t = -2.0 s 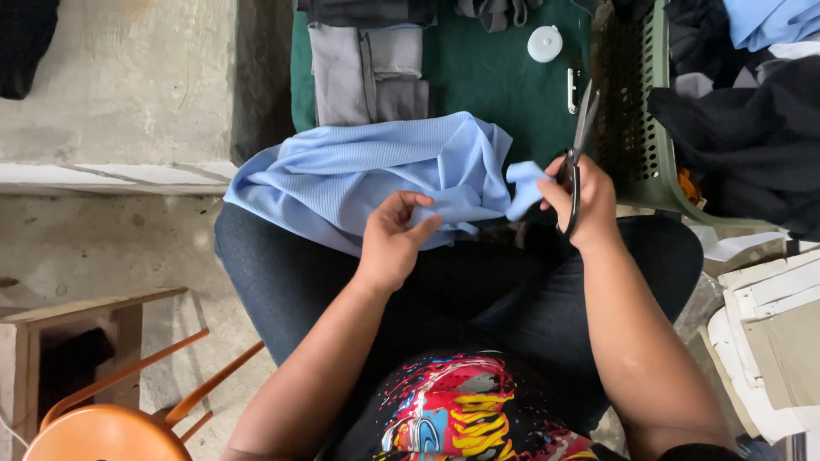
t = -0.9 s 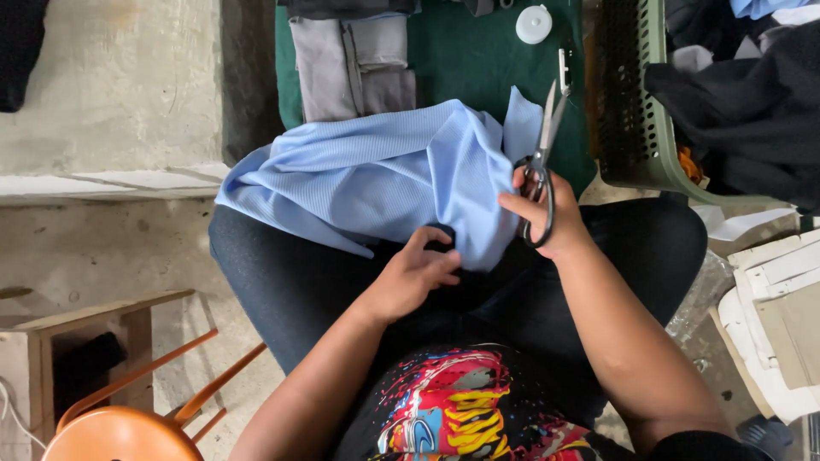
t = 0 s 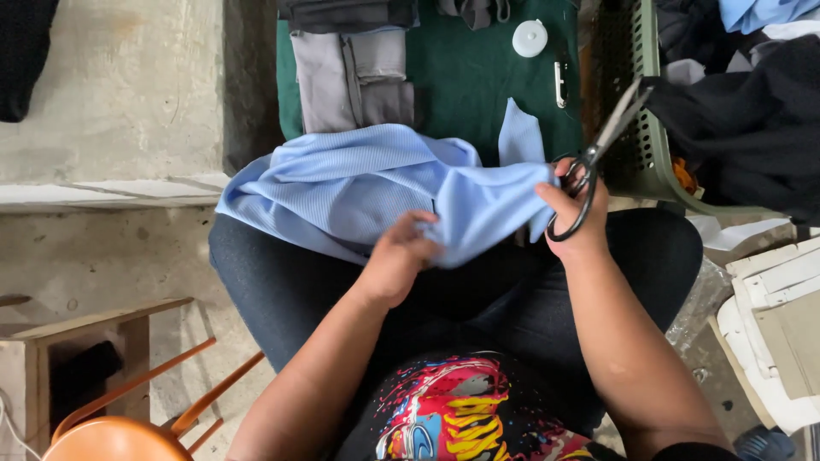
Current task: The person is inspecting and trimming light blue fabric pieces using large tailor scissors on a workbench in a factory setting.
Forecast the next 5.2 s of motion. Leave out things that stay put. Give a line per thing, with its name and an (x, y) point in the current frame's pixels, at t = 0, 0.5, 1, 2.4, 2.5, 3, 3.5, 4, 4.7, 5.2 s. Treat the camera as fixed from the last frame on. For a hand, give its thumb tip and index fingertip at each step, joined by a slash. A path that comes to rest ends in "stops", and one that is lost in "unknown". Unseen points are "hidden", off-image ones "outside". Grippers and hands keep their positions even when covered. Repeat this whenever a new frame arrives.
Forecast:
black-handled tailor scissors: (592, 156) (573, 177) (547, 190) (571, 158) (569, 156) (580, 151) (572, 169) (600, 152) (564, 159) (492, 115)
large light blue ribbed fabric: (372, 186) (346, 188) (399, 193) (394, 183) (400, 168) (447, 110) (425, 122) (416, 139) (405, 154) (399, 153)
left hand: (439, 246)/(432, 225) (445, 188)/(454, 166) (400, 150)/(398, 143) (333, 116)/(361, 139) (337, 81)/(364, 107) outside/(403, 18) (422, 150)/(424, 157) (454, 221)/(459, 216) (437, 229)/(437, 251) (419, 252)/(405, 251)
right hand: (532, 187)/(560, 175) (529, 218)/(539, 200) (538, 233)/(541, 210) (547, 203)/(545, 176) (545, 205)/(542, 182) (534, 193)/(542, 173) (545, 227)/(534, 197) (580, 201)/(571, 175) (532, 182)/(557, 183) (483, 143)/(501, 140)

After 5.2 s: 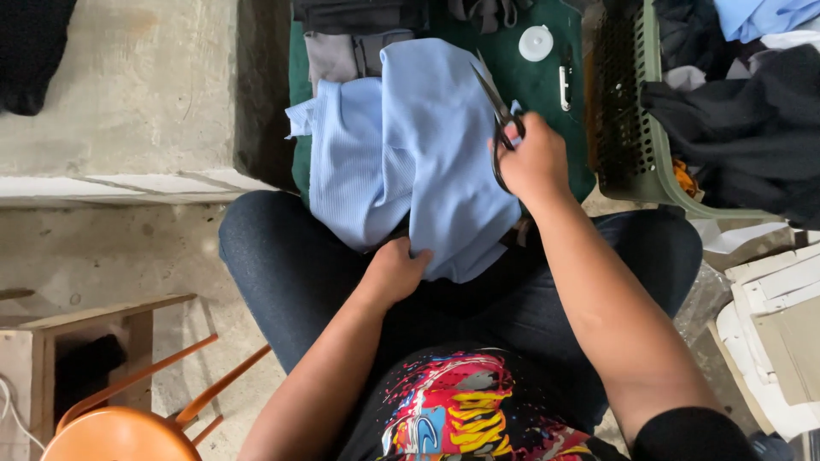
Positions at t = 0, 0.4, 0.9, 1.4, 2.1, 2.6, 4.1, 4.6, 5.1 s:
black-handled tailor scissors: (502, 118) (505, 65) (512, 51) (503, 194) (636, 225) (625, 238) (480, 190) (485, 206) (494, 182)
large light blue ribbed fabric: (410, 154) (407, 156) (397, 148) (403, 146) (434, 163) (433, 155) (391, 155) stops
left hand: (427, 251)/(413, 251) (431, 236)/(427, 248) (374, 200)/(362, 234) (380, 223)/(375, 221) (452, 282)/(444, 275) (468, 208)/(460, 210) (404, 222)/(413, 225) (431, 231)/(428, 205) (441, 246)/(430, 223)
right hand: (492, 145)/(510, 143) (489, 98)/(505, 97) (486, 64)/(503, 77) (487, 216)/(508, 215) (584, 255)/(596, 248) (572, 283)/(584, 270) (441, 217)/(456, 205) (446, 224)/(459, 218) (447, 210)/(465, 198)

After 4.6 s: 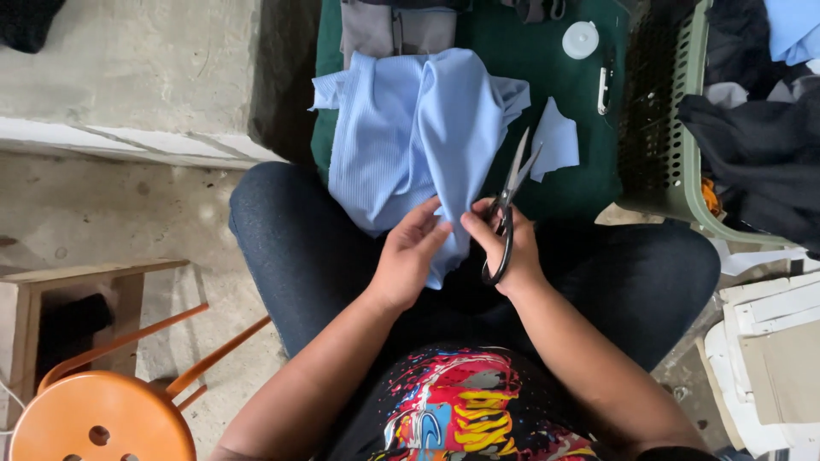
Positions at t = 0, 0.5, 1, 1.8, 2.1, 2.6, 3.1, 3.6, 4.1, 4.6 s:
black-handled tailor scissors: (506, 201) (520, 177) (527, 181) (574, 135) (540, 163) (540, 169) (531, 175) (526, 175) (526, 174) (542, 259)
left hand: (451, 221)/(450, 193) (457, 237)/(448, 213) (447, 227)/(439, 225) (450, 226)/(443, 227) (450, 231)/(440, 230) (457, 236)/(442, 215) (453, 224)/(453, 229) (453, 224)/(453, 232) (456, 227)/(454, 236) (450, 221)/(447, 227)
right hand: (465, 216)/(477, 210) (468, 202)/(486, 191) (482, 199)/(492, 194) (508, 154)/(535, 152) (486, 182)/(518, 184) (477, 201)/(508, 186) (476, 206)/(503, 193) (477, 209)/(501, 195) (483, 201)/(497, 200) (537, 284)/(543, 280)

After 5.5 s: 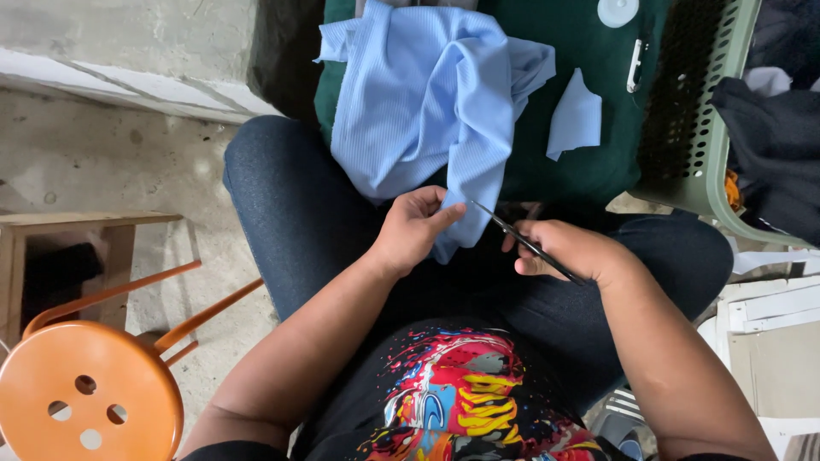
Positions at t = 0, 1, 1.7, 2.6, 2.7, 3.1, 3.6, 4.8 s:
black-handled tailor scissors: (523, 239) (515, 237) (511, 235) (508, 233) (508, 233) (515, 235) (511, 235) (493, 230)
left hand: (463, 203)/(464, 210) (453, 198)/(455, 208) stops
right hand: (504, 274)/(522, 259) (494, 266)/(527, 261) (497, 267)/(528, 265) (497, 271)/(532, 264) (498, 269)/(533, 261) (502, 272)/(531, 258) (498, 271)/(529, 260) (473, 262)/(512, 255)

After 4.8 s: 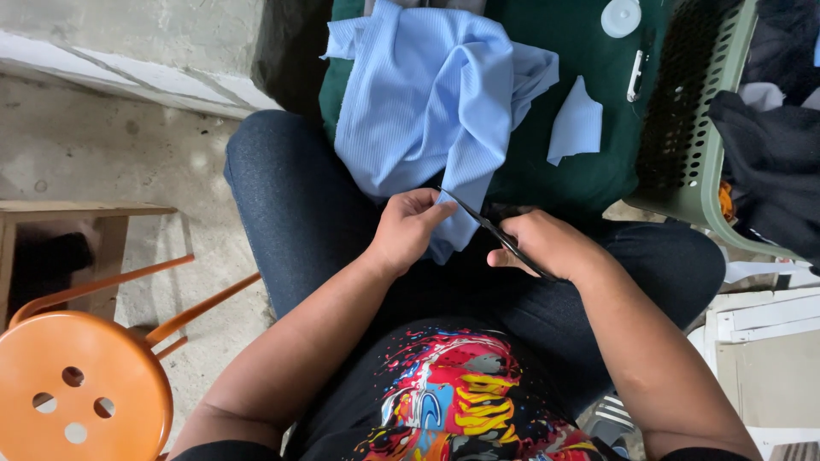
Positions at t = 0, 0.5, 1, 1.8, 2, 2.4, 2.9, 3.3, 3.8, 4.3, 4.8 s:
black-handled tailor scissors: (495, 232) (495, 230) (591, 176) (658, 136) (710, 141) outside (747, 173) (643, 227) (623, 201) (564, 235) (717, 155)
small pointed light blue fabric scrap: (575, 123) (575, 123) (575, 123) (595, 145) (621, 163) (809, 195) (692, 181) hidden hidden hidden hidden
light blue fabric cut-off piece: hidden (454, 230) (480, 240) (486, 247) (484, 248) (474, 245) (511, 233) (555, 220) (517, 206) (500, 204) (531, 192)
left hand: (451, 200)/(454, 216) (454, 203)/(456, 215) (479, 235)/(481, 239) (479, 228)/(484, 234) (478, 227)/(482, 232) (461, 219)/(464, 229) (496, 207)/(502, 212) (539, 187)/(548, 196) (495, 195)/(498, 197) (504, 219)/(488, 217) (487, 151)/(497, 161)
right hand: (474, 263)/(512, 257) (479, 265)/(510, 253) (539, 189)/(557, 186) (596, 159)/(610, 144) (635, 165)/(649, 148) (807, 204)/(819, 194) (690, 182)/(696, 189) (547, 249)/(578, 227) (540, 204)/(559, 189) (492, 218)/(514, 211) (590, 168)/(599, 147)

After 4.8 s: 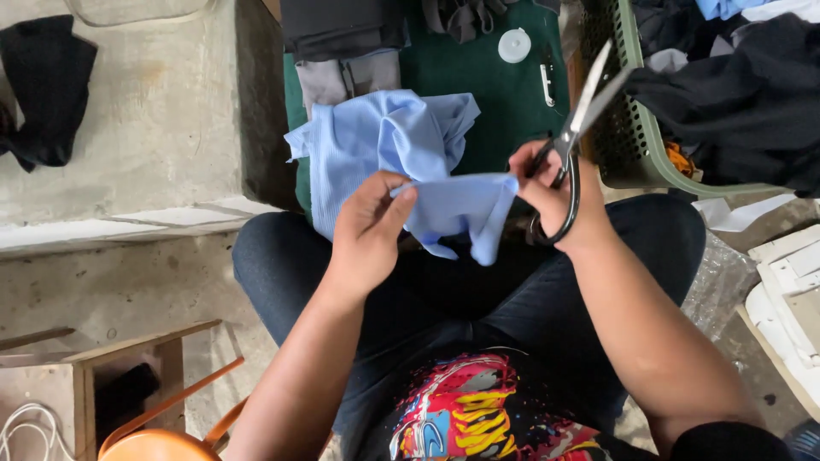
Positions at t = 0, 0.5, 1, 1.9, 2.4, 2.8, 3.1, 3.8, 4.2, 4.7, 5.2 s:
black-handled tailor scissors: (569, 138) (566, 125) (569, 62) (504, 125) stops
light blue fabric cut-off piece: (459, 211) (465, 197) (459, 154) (434, 159) (419, 159) (409, 173) (405, 174) (425, 171) (428, 188) (413, 175) (407, 180)
left hand: (406, 192)/(418, 197) (434, 174)/(431, 169) (424, 128)/(418, 108) (392, 207)/(392, 181) (408, 201)/(412, 195) (400, 207)/(395, 208) (411, 219)/(396, 209) (402, 167)/(394, 153) (397, 158)/(400, 151) (413, 181)/(413, 166) (400, 225)/(393, 170)
right hand: (507, 177)/(508, 157) (513, 170)/(515, 149) (506, 115)/(520, 106) (494, 149)/(510, 134) (440, 165)/(445, 154) (436, 168)/(432, 130) (416, 146)/(412, 142) (454, 138)/(473, 86) (445, 145)/(450, 125) (422, 178)/(420, 170) (411, 211)/(418, 178)

